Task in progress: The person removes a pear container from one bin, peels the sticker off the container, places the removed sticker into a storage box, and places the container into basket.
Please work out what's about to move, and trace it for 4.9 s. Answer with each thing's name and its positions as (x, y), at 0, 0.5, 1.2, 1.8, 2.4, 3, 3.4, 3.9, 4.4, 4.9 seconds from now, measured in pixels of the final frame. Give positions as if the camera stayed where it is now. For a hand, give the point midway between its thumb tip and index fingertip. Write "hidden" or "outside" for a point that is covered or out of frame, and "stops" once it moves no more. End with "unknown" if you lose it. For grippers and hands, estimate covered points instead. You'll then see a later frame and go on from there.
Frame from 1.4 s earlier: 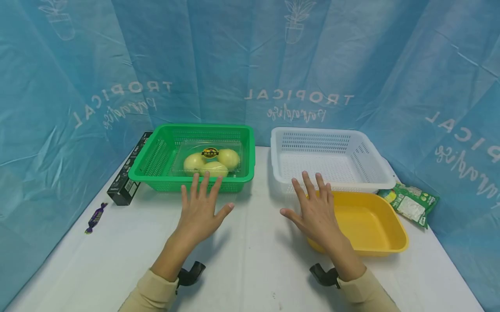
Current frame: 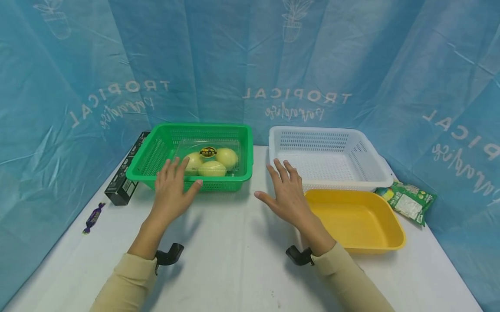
left hand: (190, 168) (183, 164) (177, 160) (175, 155) (174, 154) (176, 154) (177, 155) (178, 156) (177, 154) (176, 151)
right hand: (257, 179) (251, 174) (243, 170) (240, 167) stops

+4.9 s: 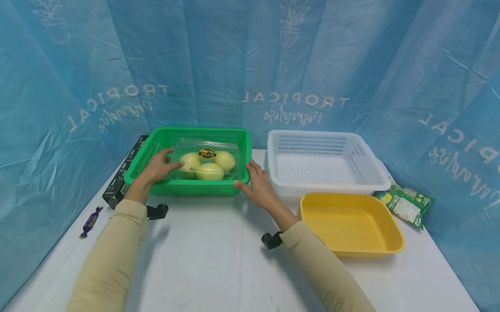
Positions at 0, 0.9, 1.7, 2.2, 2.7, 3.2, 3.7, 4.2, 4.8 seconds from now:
clear plastic container of pears: (205, 160) (208, 157) (208, 156) (201, 153) (193, 150) (186, 152) (181, 167) (188, 190) (197, 216)
black and gold sticker: (207, 153) (212, 149) (211, 149) (203, 142) (193, 139) (186, 140) (181, 154) (190, 176) (199, 201)
left hand: (175, 154) (179, 144) (177, 143) (165, 141) (151, 141) (138, 144) (128, 161) (132, 185) (144, 208)

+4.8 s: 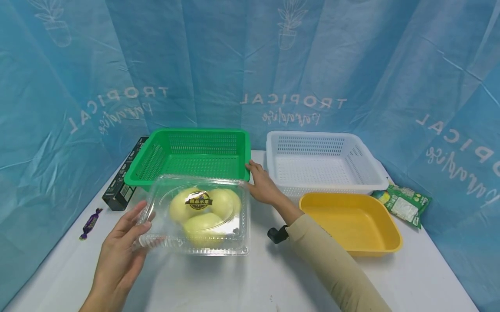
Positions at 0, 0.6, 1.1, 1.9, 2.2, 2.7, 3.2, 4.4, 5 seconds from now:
clear plastic container of pears: (197, 215) (204, 232) (211, 235) (223, 237) (226, 238) (230, 238) (234, 239) stops
black and gold sticker: (198, 201) (205, 217) (211, 221) (223, 223) (225, 225) (229, 225) stops
left hand: (144, 208) (154, 222) (162, 226) (178, 230) (182, 233) (188, 233) (194, 233) stops

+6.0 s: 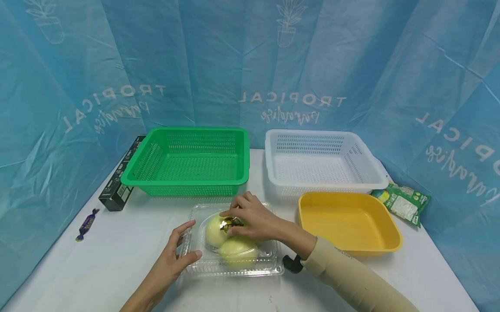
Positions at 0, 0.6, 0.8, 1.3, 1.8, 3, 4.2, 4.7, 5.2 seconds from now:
black and gold sticker: (230, 224) (231, 225) (231, 224) (231, 224) (232, 224) (247, 213) (315, 205) (329, 210) (337, 217)
right hand: (219, 224) (221, 226) (222, 226) (224, 226) (226, 227) (244, 214) (311, 206) (325, 210) (334, 215)

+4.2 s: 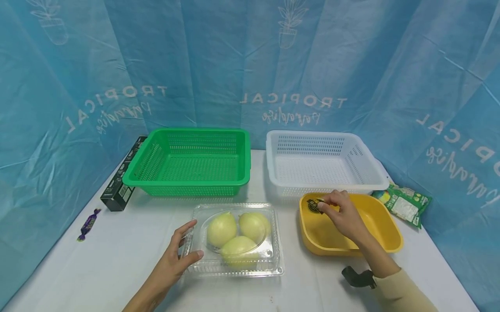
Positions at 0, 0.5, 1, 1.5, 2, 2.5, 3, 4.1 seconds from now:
black and gold sticker: (316, 205) (330, 211) (338, 217) (338, 224) stops
right hand: (312, 206) (326, 210) (334, 216) (334, 222) (332, 224) (331, 223) (333, 215) (359, 185)

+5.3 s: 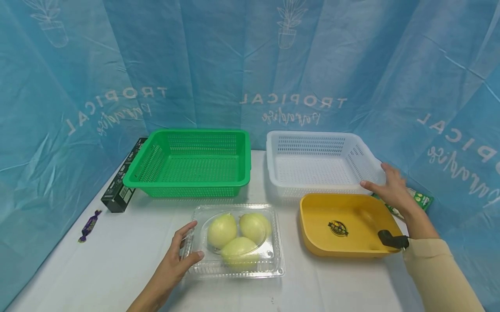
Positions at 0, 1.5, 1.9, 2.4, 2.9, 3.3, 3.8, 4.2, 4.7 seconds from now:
clear plastic container of pears: (235, 240) (238, 239) (241, 237) (241, 229) (249, 198) (260, 175) (272, 159) (284, 152) (293, 151)
left hand: (196, 234) (200, 230) (203, 229) (200, 220) (204, 190) (220, 165) (236, 149) (251, 141) (264, 135)

